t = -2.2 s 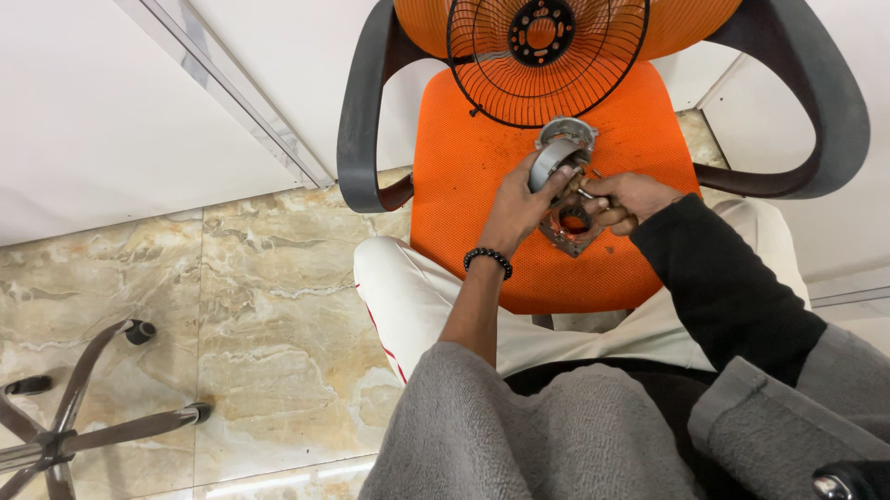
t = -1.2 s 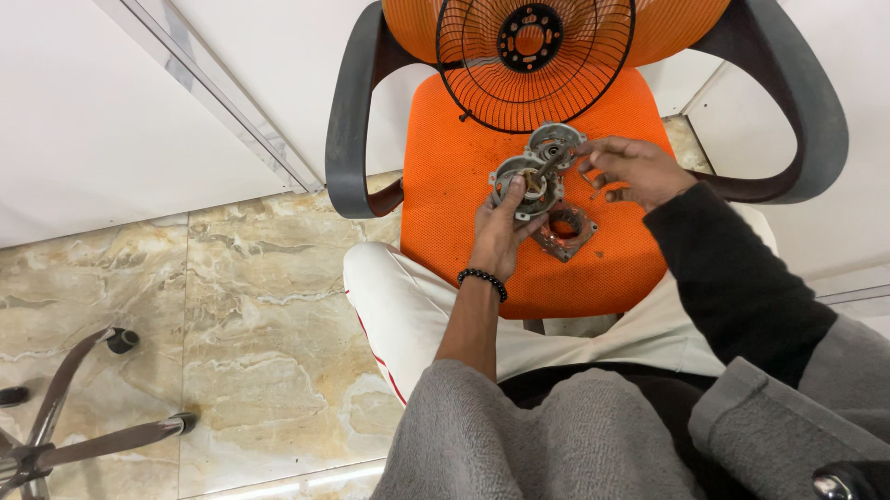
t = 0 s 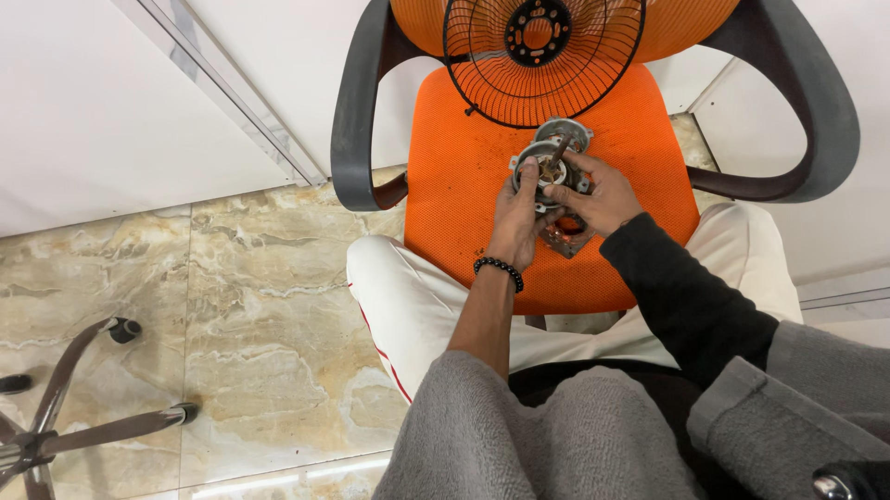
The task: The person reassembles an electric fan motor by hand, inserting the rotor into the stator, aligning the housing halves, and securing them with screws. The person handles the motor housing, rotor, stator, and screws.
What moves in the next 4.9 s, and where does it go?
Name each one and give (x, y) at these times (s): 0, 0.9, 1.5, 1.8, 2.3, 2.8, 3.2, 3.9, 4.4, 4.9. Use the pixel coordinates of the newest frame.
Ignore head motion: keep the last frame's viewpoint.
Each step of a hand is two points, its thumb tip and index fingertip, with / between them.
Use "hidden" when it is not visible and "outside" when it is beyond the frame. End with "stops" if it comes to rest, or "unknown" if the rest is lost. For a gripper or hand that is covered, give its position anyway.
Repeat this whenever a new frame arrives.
gray metal motor housing half: (538, 175) (496, 209) (495, 204) (497, 205) (498, 208) (501, 208) (496, 218) (499, 222) (495, 226) (497, 229)
rotor with steel shaft: (548, 172) (499, 204) (498, 198) (500, 200) (503, 203) (503, 204) (522, 180) (523, 180) (515, 190) (520, 193)
stator with copper windings: (567, 229) (564, 226) (577, 199) (564, 202) (572, 195) (537, 152) (514, 191) (515, 194) (509, 198) (511, 202)
left hand: (530, 160)/(542, 170) (488, 199)/(491, 205) (488, 196)/(492, 198) (488, 198)/(493, 199) (497, 201)/(495, 204) (504, 206)/(499, 205) (508, 213)/(503, 206) (476, 202)/(502, 206) (460, 206)/(501, 204) (477, 210)/(505, 208)
right hand: (545, 192)/(555, 156) (551, 255)/(573, 192) (571, 229)/(588, 190) (553, 234)/(580, 184) (561, 216)/(569, 190) (527, 189)/(546, 128) (509, 219)/(528, 168) (509, 220)/(520, 177) (502, 230)/(522, 179) (502, 227)/(517, 189)

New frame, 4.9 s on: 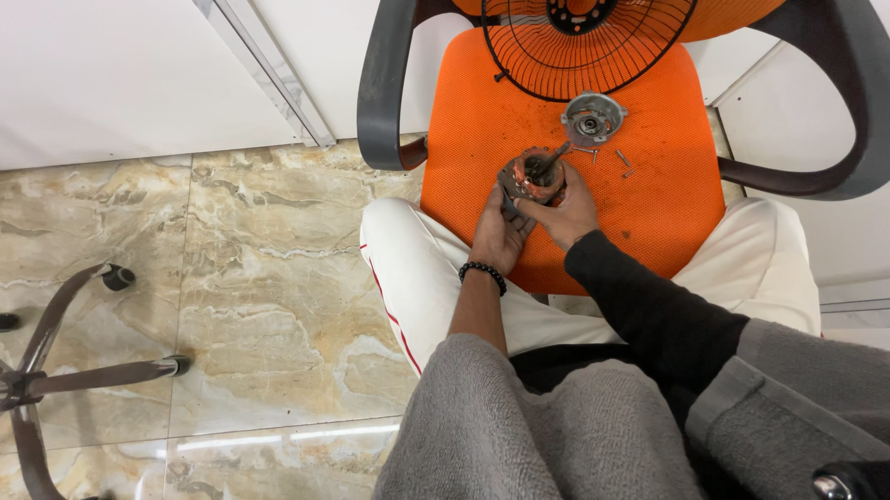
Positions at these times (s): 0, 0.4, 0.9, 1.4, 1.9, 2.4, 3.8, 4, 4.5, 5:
gray metal motor housing half: (512, 207) (514, 205) (542, 211) (537, 213) (526, 206) stops
rotor with steel shaft: (540, 171) (534, 172) (559, 186) (553, 185) (551, 188) stops
stator with copper windings: (533, 178) (532, 179) (560, 186) (554, 187) (547, 188) stops
left hand: (494, 186)/(522, 186) (493, 174)/(520, 176) (530, 166)/(552, 168) (522, 170)/(546, 172) (511, 181)/(538, 176) (506, 189)/(534, 180) stops
right hand: (519, 204)/(537, 167) (516, 210)/(553, 168) (555, 219)/(591, 171) (548, 218)/(586, 176) (537, 219)/(576, 168) (531, 221)/(562, 166) (532, 222)/(562, 168) (529, 223)/(558, 168) (537, 225)/(562, 167) (538, 225)/(566, 169)

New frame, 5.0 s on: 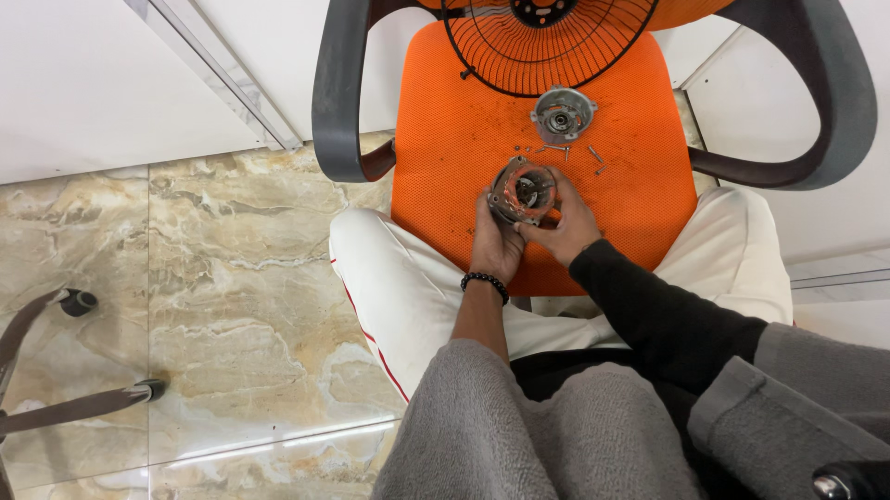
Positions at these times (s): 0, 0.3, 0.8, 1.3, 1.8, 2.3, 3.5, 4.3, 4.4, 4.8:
gray metal motor housing half: (502, 212) (502, 212) (504, 211) (503, 193) (508, 190) (510, 187) (515, 196) stops
rotor with steel shaft: (526, 190) (526, 191) (530, 188) (528, 188) (536, 193) (537, 190) (535, 173) (533, 174) stops
stator with copper windings: (523, 192) (522, 191) (526, 189) (527, 189) (534, 192) (536, 189) (532, 172) stops
left hand: (482, 189)/(511, 181) (484, 189)/(510, 178) (486, 188)/(511, 180) (504, 187)/(512, 177) (517, 194)/(517, 177) (516, 188)/(521, 174) (487, 169)/(521, 163) (487, 174)/(516, 167) stops
right hand: (519, 227)/(545, 167) (517, 227)/(547, 167) (519, 224)/(549, 164) (519, 224)/(540, 168) (525, 231)/(552, 169) (525, 227)/(557, 165) (521, 209)/(557, 153) (526, 210)/(545, 157) stops

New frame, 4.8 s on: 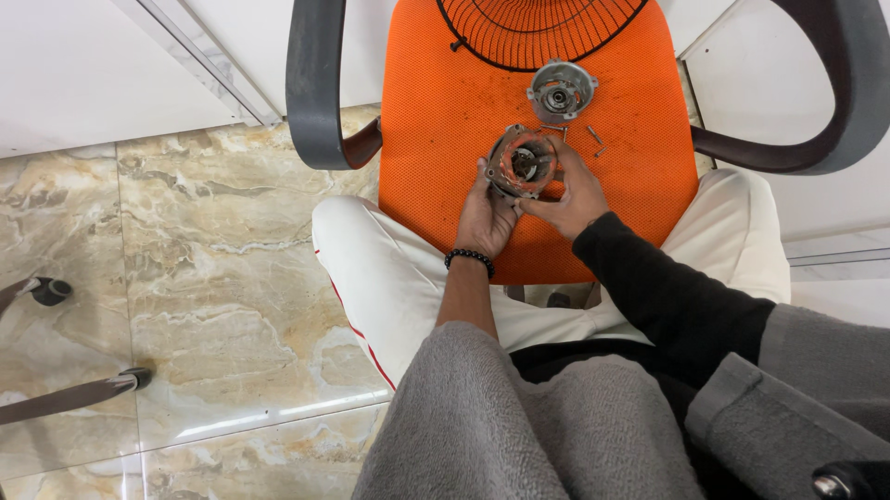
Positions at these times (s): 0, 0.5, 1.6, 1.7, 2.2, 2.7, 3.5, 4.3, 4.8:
gray slotted motor housing half: (560, 92) (560, 92) (566, 100) (567, 99) (595, 140) (580, 191) (589, 184) (606, 175) (606, 175)
right hand: (519, 204)/(544, 139) (519, 206)/(547, 136) (584, 103)/(594, 98) (589, 102)/(600, 93) (608, 167)/(640, 122) (572, 224)/(594, 169) (584, 214)/(603, 153) (521, 205)/(547, 138) (523, 204)/(544, 136)

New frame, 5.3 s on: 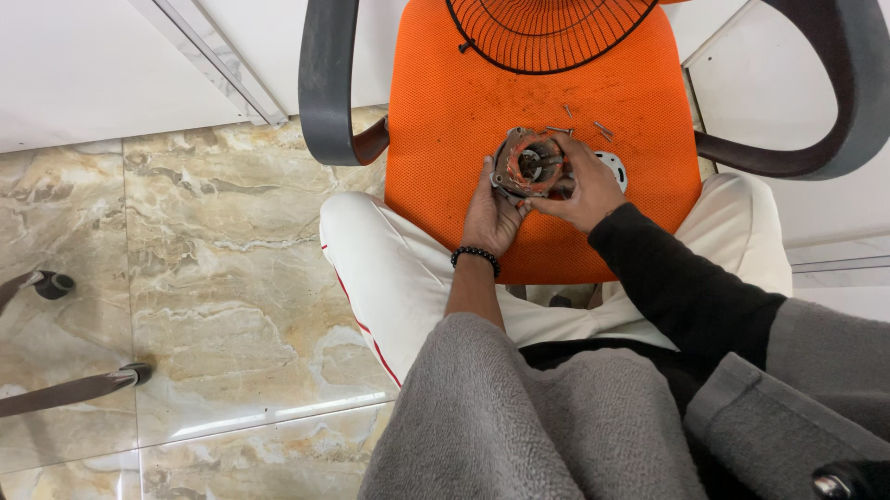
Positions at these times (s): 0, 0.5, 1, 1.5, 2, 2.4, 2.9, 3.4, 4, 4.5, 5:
gray metal motor housing half: (506, 187) (510, 186) (512, 186) (512, 186) (516, 172) (517, 168) (515, 167) (519, 164) stops
rotor with steel shaft: (531, 164) (530, 162) (531, 163) (526, 158) (529, 142) hidden hidden hidden (531, 132) stops
stator with copper windings: (530, 162) (530, 162) (531, 161) (525, 159) (527, 145) (518, 147) (516, 149) (520, 143) (530, 135) stops
gray slotted motor housing half: (608, 172) (608, 172) (608, 172) (589, 178) (605, 108) (548, 105) (540, 109) (548, 105) (595, 177) (612, 176) (613, 176)
left hand: (483, 158)/(513, 155) (496, 155)/(515, 153) (496, 155)/(517, 152) (493, 153)/(512, 150) (494, 135)/(517, 139) (495, 132)/(520, 136) stops
right hand: (530, 203)/(554, 136) (530, 201)/(554, 131) (533, 201)/(558, 133) (572, 209)/(615, 144) (582, 140)/(636, 73) (532, 144)/(569, 58) (527, 151)/(558, 66) (535, 145)/(572, 59) (580, 202)/(616, 145) (657, 155)/(607, 170) (612, 182)/(608, 179)

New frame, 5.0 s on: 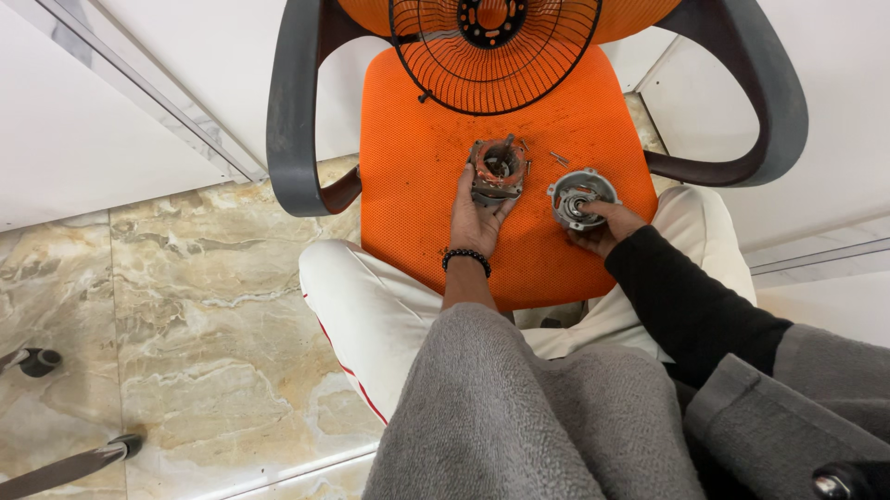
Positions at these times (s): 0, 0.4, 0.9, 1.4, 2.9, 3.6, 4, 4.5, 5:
rotor with steel shaft: (498, 165) (499, 163) (498, 164) (498, 165) hidden hidden hidden hidden (512, 141)
stator with copper windings: (498, 167) (498, 166) (498, 167) (498, 168) (494, 177) (494, 183) stops
gray slotted motor housing half: (583, 200) (584, 202) (585, 202) (587, 203) (518, 136) (512, 144) (510, 154) (506, 152) (501, 151)
right hand: (582, 205)/(579, 201) (585, 207)/(580, 204) (584, 204)/(581, 203) (581, 205)/(581, 204) (508, 169)/(542, 89) (500, 183)/(533, 94) (502, 193)/(523, 131) (499, 191)/(525, 112) (499, 189)/(512, 112)

